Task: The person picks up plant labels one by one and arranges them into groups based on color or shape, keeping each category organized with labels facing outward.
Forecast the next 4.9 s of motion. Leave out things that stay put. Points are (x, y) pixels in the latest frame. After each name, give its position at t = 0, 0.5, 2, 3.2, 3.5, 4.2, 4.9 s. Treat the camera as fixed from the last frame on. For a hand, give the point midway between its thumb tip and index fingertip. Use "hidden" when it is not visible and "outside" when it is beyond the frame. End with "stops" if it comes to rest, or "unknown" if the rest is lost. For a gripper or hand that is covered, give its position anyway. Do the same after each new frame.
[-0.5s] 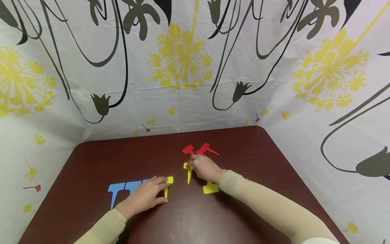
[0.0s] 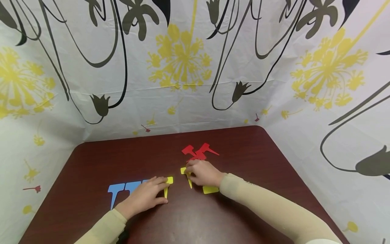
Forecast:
yellow T-shaped plant label: (188, 174) (185, 178) (182, 180) stops
left hand: (172, 193) (172, 193) (172, 192) (172, 193) (173, 192) (186, 187) (188, 190)
right hand: (190, 176) (186, 184) (183, 187) (181, 190) (186, 182) (214, 187) (216, 186)

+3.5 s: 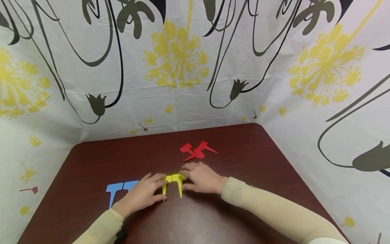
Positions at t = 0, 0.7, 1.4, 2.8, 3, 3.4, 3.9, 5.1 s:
yellow T-shaped plant label: (208, 185) (208, 185) (211, 182) (205, 181) (204, 181) (201, 180) (198, 179) (195, 178)
left hand: (171, 191) (185, 186) (187, 189) stops
right hand: (184, 181) (212, 185) (215, 184) (215, 184) (213, 186) (206, 186) (202, 185) (198, 183)

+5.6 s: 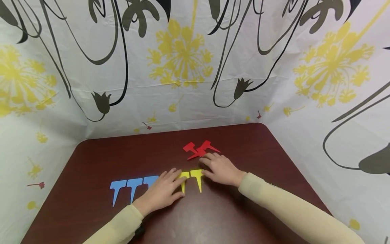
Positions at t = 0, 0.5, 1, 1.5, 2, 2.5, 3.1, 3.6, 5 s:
red T-shaped plant label: (199, 154) (201, 154) (210, 160) (216, 168) (216, 169) (212, 172) stops
right hand: (204, 167) (210, 162) (221, 167) (227, 171) (218, 170) (214, 176) (215, 178) (214, 176) (203, 152)

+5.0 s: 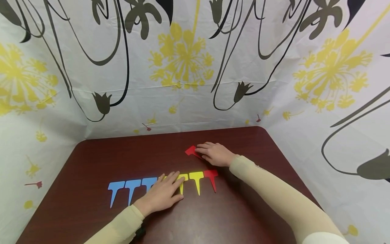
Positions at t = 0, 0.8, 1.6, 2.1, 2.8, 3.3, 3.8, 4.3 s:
red T-shaped plant label: (193, 152) (199, 154) (214, 157) (220, 163) (224, 168) (224, 171) (225, 173) (225, 174)
red T-shaped plant label: hidden (211, 146) (221, 146) stops
right hand: (202, 154) (204, 158) (219, 160) (225, 167) (228, 173) (229, 177) (229, 179) (229, 174)

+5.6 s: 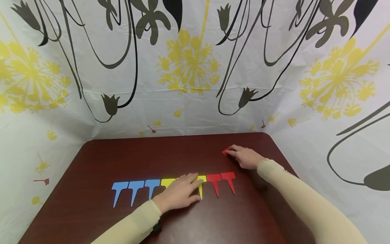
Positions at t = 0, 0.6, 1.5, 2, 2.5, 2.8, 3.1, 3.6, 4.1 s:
red T-shaped plant label: (229, 152) (235, 155) (241, 161) (242, 165) (242, 168) (242, 171) (242, 172) (242, 175) (242, 177)
right hand: (233, 155) (239, 158) (244, 165) (245, 169) (245, 173) (245, 175) (245, 178) (245, 181) (245, 182)

